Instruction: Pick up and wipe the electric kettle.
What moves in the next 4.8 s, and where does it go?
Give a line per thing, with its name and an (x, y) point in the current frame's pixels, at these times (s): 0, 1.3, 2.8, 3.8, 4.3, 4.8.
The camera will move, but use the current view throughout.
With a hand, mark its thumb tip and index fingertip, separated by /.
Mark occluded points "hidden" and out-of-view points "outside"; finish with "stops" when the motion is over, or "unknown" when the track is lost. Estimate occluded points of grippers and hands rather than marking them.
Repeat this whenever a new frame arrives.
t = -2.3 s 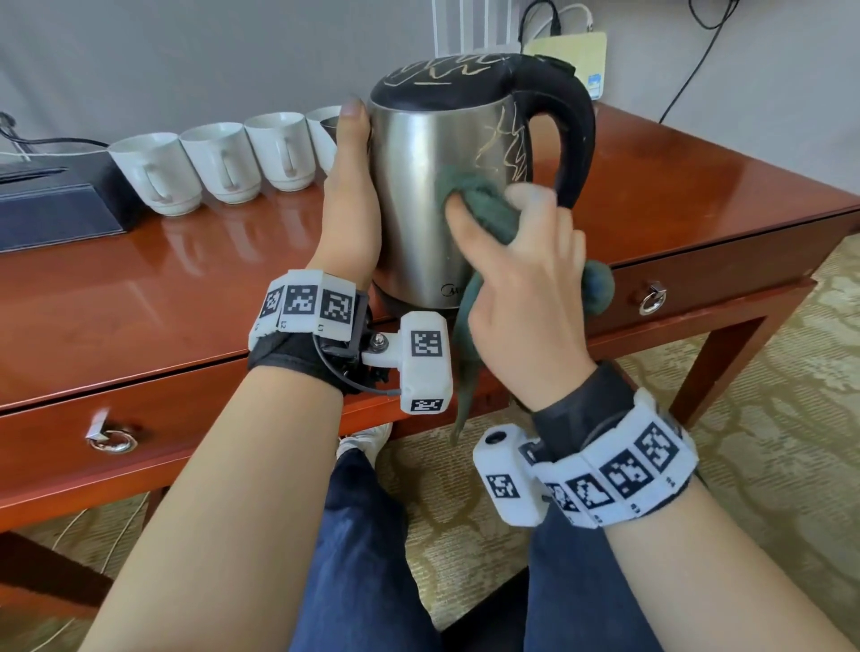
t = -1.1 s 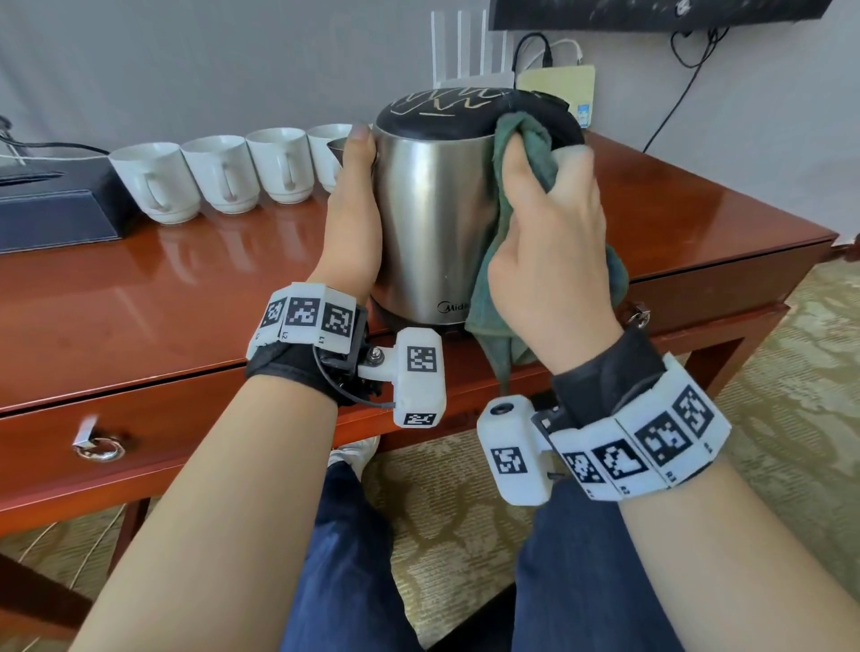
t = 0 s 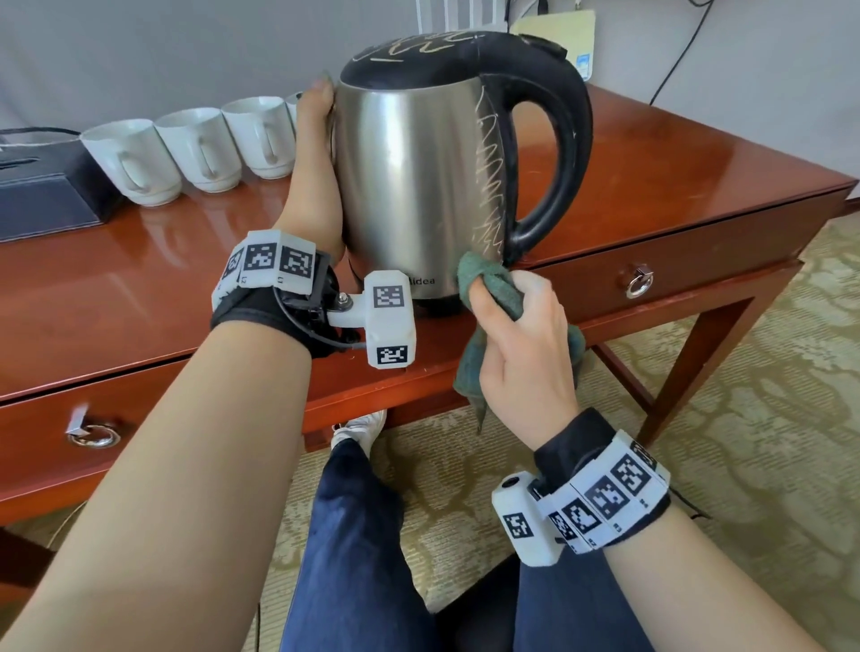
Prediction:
green cleaning cloth: (486, 309) (496, 302) (453, 265) (483, 263) (494, 219) (500, 238)
right hand: (495, 328)/(470, 281) (508, 312)/(489, 264) (460, 297)/(421, 246) (496, 286)/(480, 227) (524, 216)/(497, 147) (523, 234)/(499, 169)

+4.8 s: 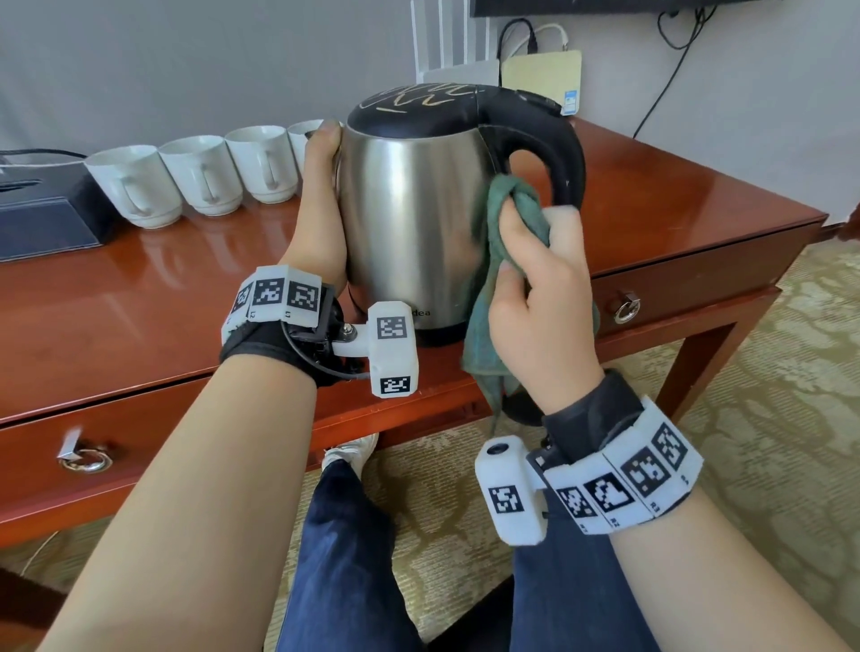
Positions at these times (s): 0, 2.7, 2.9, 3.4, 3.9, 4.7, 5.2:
stainless steel electric kettle: (423, 212) (428, 217) (429, 217) (432, 215) (433, 223) stops
green cleaning cloth: (494, 269) (500, 259) (498, 265) (520, 268) (588, 238) (588, 281) (589, 261)
right hand: (517, 266)/(493, 205) (515, 234)/(518, 177) (512, 217)/(520, 157) (507, 298)/(509, 281) (611, 190)/(578, 151) (610, 208)/(564, 172) (639, 168)/(611, 108)

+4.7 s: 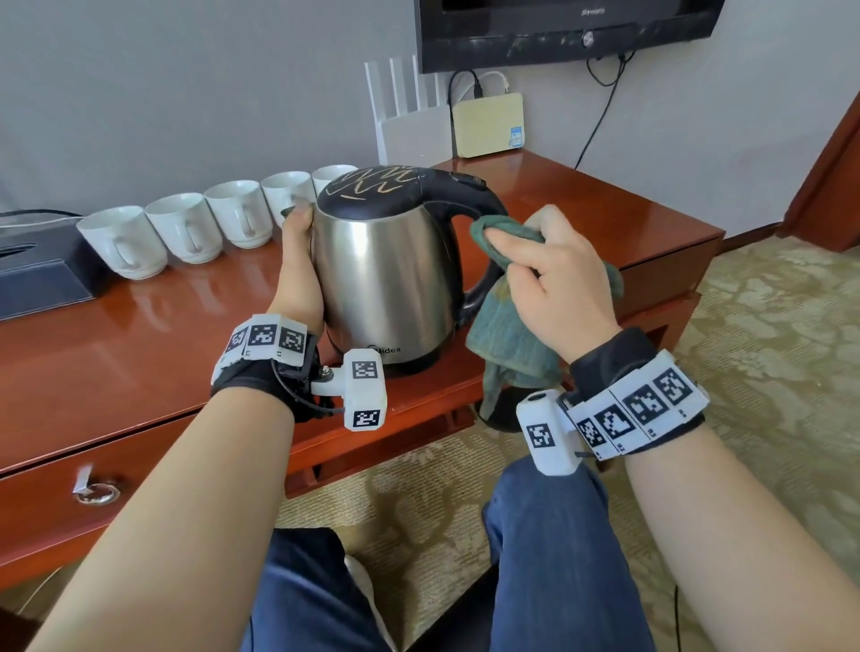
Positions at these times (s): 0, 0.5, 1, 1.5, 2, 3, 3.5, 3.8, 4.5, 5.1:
stainless steel electric kettle: (388, 270) (391, 271) (393, 278) (392, 281) (396, 265) (369, 244) (364, 246) (363, 242) (393, 236) (391, 251)
green cleaning cloth: (511, 309) (505, 296) (465, 255) (442, 278) (449, 244) (425, 239) (417, 240) (420, 233) (461, 217) (447, 198)
left hand: (306, 202)/(371, 210) (310, 197)/(367, 215) (315, 200)/(366, 215) (320, 201)/(372, 218) (314, 199)/(344, 212) (369, 209)/(350, 177) (369, 206)/(343, 177) (375, 205)/(337, 176) (305, 146)/(322, 156) (339, 150)/(354, 162)
right hand: (520, 253)/(484, 227) (532, 227)/(507, 185) (450, 149)/(444, 182) (415, 168)/(392, 172) (427, 155)/(416, 151) (388, 169)/(353, 162) (379, 165)/(352, 157) (404, 145)/(389, 149) (454, 140)/(427, 126) (427, 158)/(398, 152)

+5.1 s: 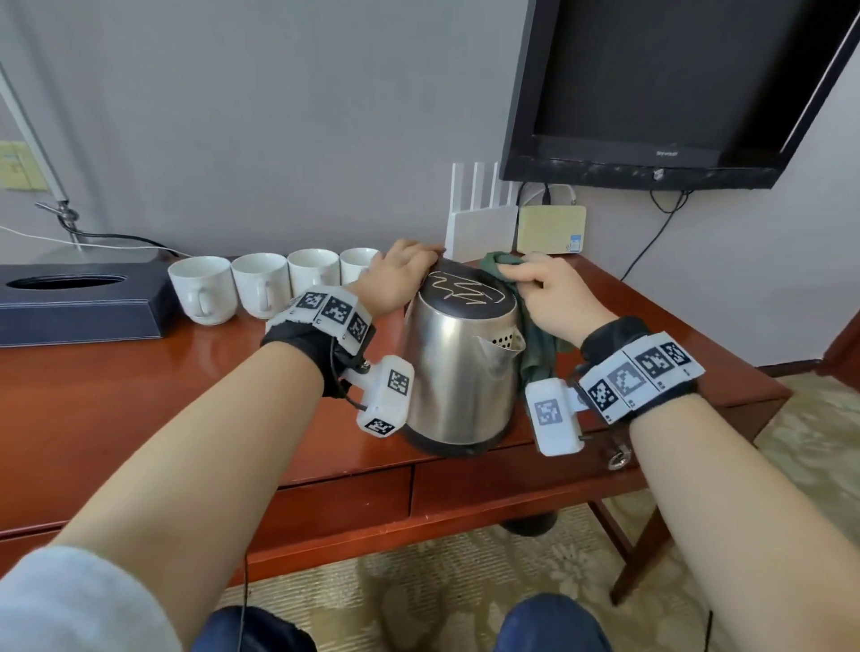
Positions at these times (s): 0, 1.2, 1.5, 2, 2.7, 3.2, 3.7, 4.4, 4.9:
stainless steel electric kettle: (461, 358) (469, 361) (472, 359) (472, 349) (469, 348) (471, 346) (468, 346) (389, 366) (469, 332)
green cleaning cloth: (529, 323) (552, 349) (537, 355) (517, 375) (519, 373) (521, 353) (537, 386) (447, 372) (511, 361)
left hand: (437, 261)/(441, 266) (413, 259)/(412, 284) (418, 256)/(423, 291) (425, 267)/(426, 300) (426, 263)/(427, 296) (428, 263)/(426, 295) (402, 284)/(391, 245) (358, 349)/(337, 333) (463, 319)/(444, 318)
right hand: (517, 283)/(490, 271) (538, 284)/(494, 272) (531, 295)/(493, 278) (531, 313)/(502, 281) (523, 303)/(504, 271) (532, 284)/(516, 270) (569, 318)/(546, 291) (490, 328)/(469, 291) (555, 327)/(533, 297)

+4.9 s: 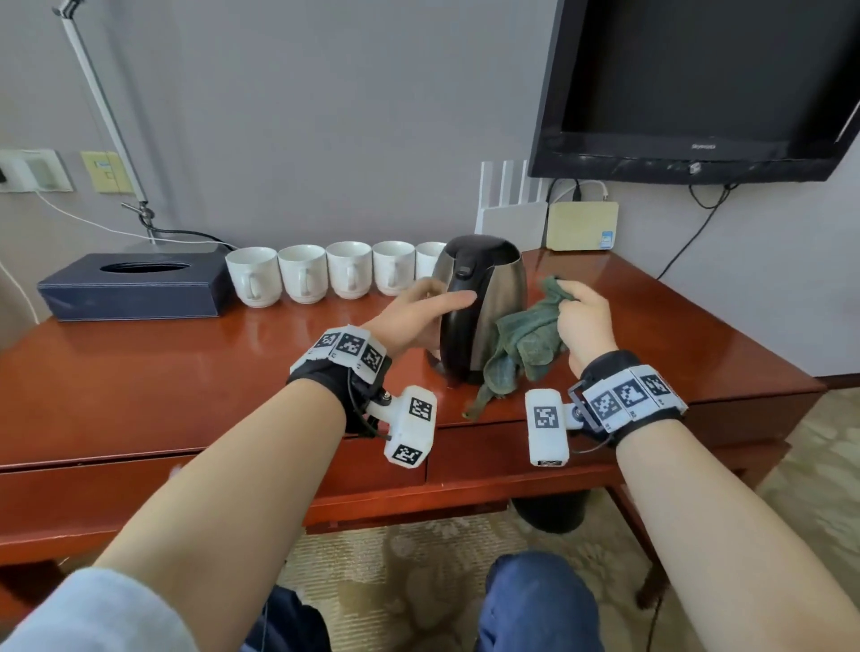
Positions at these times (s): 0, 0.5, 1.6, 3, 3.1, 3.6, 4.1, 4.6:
stainless steel electric kettle: (480, 308) (517, 284) (541, 240) hidden hidden (534, 226) stops
green cleaning cloth: (524, 341) (551, 348) (568, 296) (485, 231) (460, 238) (345, 291) (374, 270) (371, 323)
left hand: (474, 295)/(459, 297) (531, 275)/(497, 266) (574, 242)/(506, 234) (474, 184)/(492, 191) (444, 185)/(447, 191) (298, 175)/(282, 180) (351, 207)/(355, 233) (346, 247)/(347, 234)
right hand: (566, 309)/(547, 282) (559, 311)/(570, 291) (566, 264)/(573, 255) (490, 163)/(476, 164) (469, 159)/(462, 154) (380, 266)/(391, 281) (355, 172)/(351, 221) (383, 270)/(362, 250)

